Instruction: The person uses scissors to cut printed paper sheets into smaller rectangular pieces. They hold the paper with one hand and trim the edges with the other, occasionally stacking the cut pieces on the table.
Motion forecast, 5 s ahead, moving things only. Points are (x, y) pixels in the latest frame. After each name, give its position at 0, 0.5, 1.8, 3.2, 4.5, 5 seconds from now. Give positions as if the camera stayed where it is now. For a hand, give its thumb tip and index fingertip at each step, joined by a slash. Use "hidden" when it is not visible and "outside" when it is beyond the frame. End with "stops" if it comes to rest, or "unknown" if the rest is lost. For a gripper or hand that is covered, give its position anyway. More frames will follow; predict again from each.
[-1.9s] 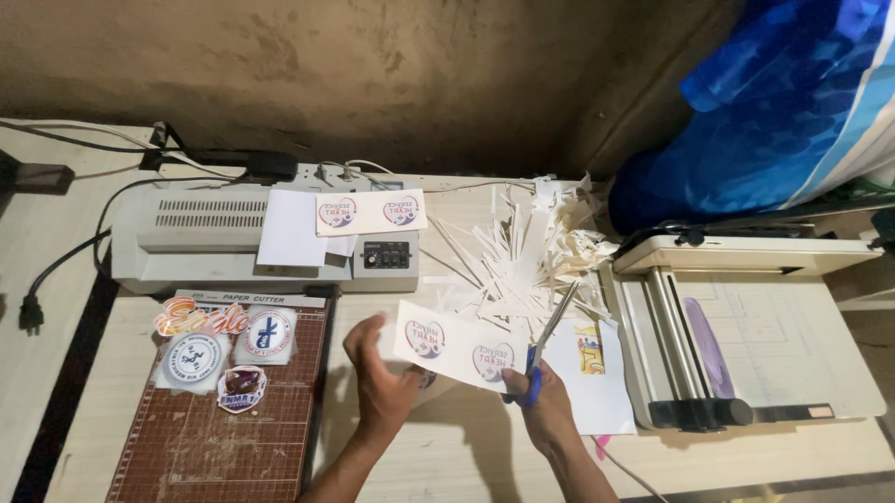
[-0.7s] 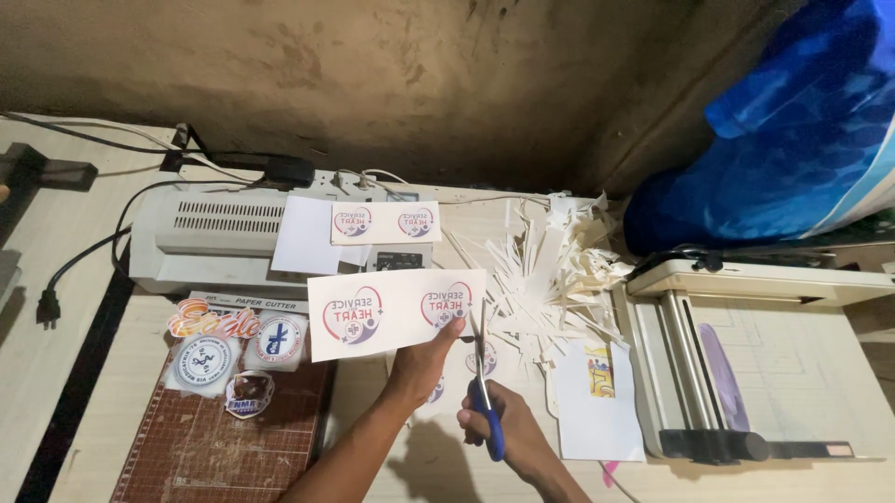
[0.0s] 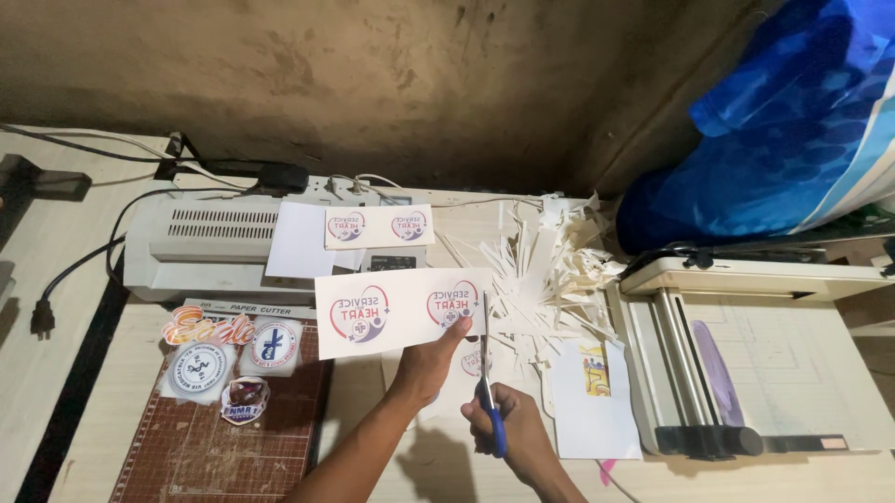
blue-handled scissors: (487, 380) (526, 372) (508, 360) (493, 374) (512, 365) (513, 370)
paper sheet with two heart logos: (403, 312) (454, 317) (452, 273) (461, 285) (480, 304) (480, 310)
left hand: (466, 321)/(466, 300) (510, 342)/(508, 332) (459, 332)/(454, 314) (468, 333)/(459, 299) (484, 363)/(475, 325) (438, 322)/(467, 311)
right hand: (464, 406)/(475, 413) (502, 389)/(509, 399) (482, 380)/(486, 376) (470, 391)/(477, 399) (482, 365)/(491, 390) (487, 380)/(497, 397)

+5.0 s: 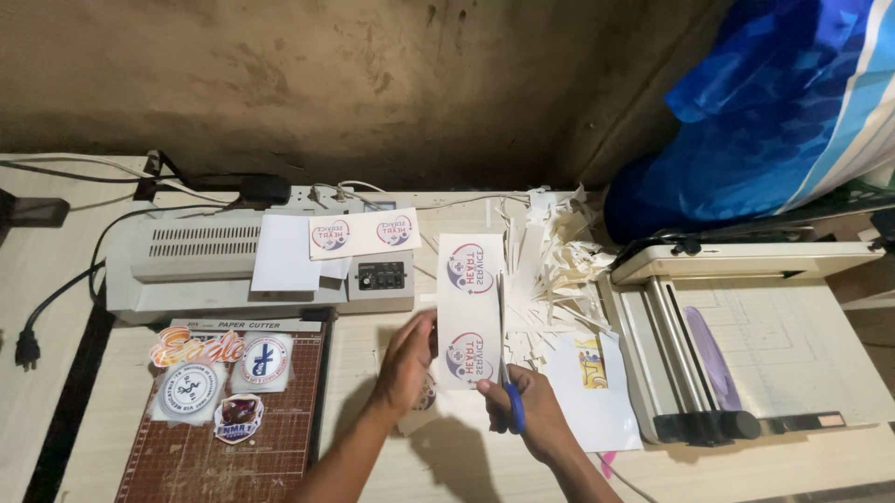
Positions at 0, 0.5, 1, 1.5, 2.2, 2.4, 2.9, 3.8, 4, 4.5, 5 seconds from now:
blue-handled scissors: (505, 369) (503, 376) (504, 379) (523, 359) (570, 319) (566, 322) (492, 378) (493, 378) (496, 379) (520, 362) (552, 337)
paper sheet with two heart logos: (468, 310) (469, 331) (469, 334) (490, 337) (481, 365) (467, 321) (401, 313) (416, 312) (420, 310) (452, 301) (482, 312)
left hand: (425, 326)/(455, 312) (463, 329)/(445, 294) (464, 328)/(443, 293) (486, 329)/(472, 292) (473, 342)/(480, 318) (460, 354)/(471, 336) (450, 313)/(447, 296) (467, 312)/(462, 294) (471, 311)/(465, 292) (496, 316)/(493, 306) (481, 360)/(517, 325)
right hand: (479, 381)/(490, 397) (477, 388)/(475, 393) (476, 387)/(478, 400) (495, 366)/(492, 370) (542, 338)/(548, 336) (535, 334)/(537, 343) (470, 408)/(473, 404) (471, 399)/(482, 410) (473, 401)/(485, 411) (496, 378)/(504, 392) (524, 360)/(526, 356)

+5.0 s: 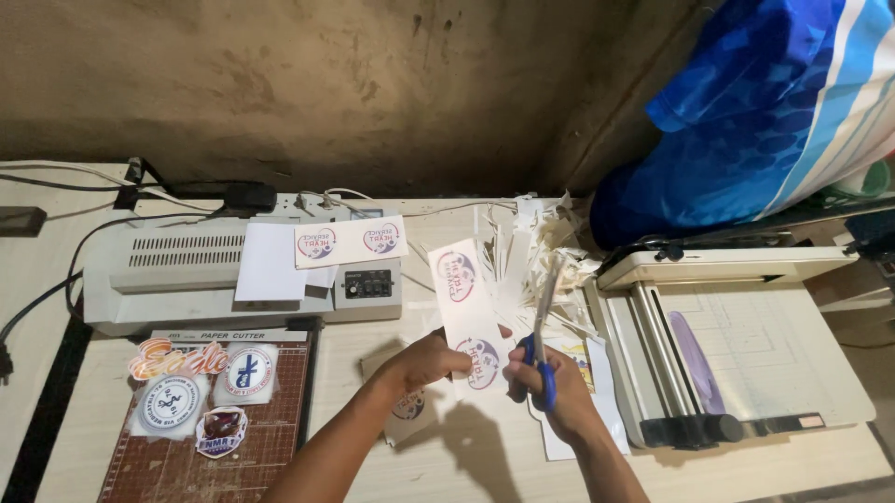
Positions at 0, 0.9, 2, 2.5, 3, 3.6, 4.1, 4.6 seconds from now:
blue-handled scissors: (537, 342) (466, 388) (479, 378) (480, 379) (493, 371) (504, 359) (507, 353) (517, 336)
paper sheet with two heart logos: (467, 319) (419, 269) (442, 288) (442, 288) (460, 306) (470, 315) (475, 319) (483, 319)
left hand: (466, 367)/(502, 331) (434, 314)/(432, 292) (452, 337)/(445, 293) (453, 338)/(447, 296) (466, 359)/(460, 319) (474, 369)/(469, 330) (476, 375)/(476, 336) (482, 368)/(481, 327)
right hand: (509, 366)/(511, 362) (446, 426)/(453, 425) (456, 402)/(464, 408) (456, 398)/(470, 411) (464, 380)/(470, 392) (474, 364)/(474, 375) (480, 355)/(477, 364) (492, 347)/(495, 364)

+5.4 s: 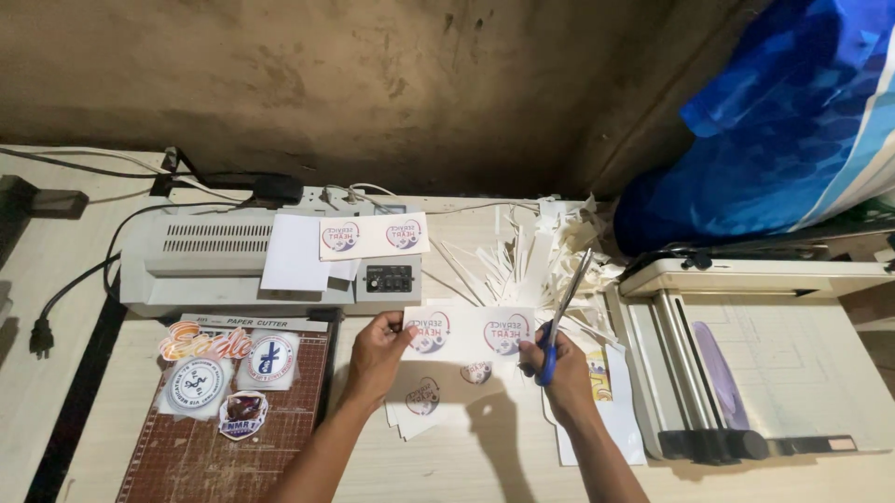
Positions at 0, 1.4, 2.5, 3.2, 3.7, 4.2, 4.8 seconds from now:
blue-handled scissors: (554, 326) (530, 377) (550, 362) (500, 392) (493, 388) (498, 387) (525, 379)
paper sheet with two heart logos: (468, 334) (376, 244) stops
paper sheet with two heart logos: (447, 384) (449, 381) (464, 379) (407, 324) (405, 318) (412, 316) (450, 321)
left hand: (417, 332)/(416, 322) (437, 431)/(434, 401) (453, 406)/(441, 375) (462, 330)/(461, 320) (468, 324)/(462, 308) (475, 323)/(471, 307) (506, 340)/(502, 324)
right hand: (522, 342)/(531, 344) (514, 395)/(517, 395) (523, 387)/(527, 388) (479, 422)/(480, 419) (471, 418)/(477, 421) (475, 413)/(484, 420) (502, 392)/(510, 407)

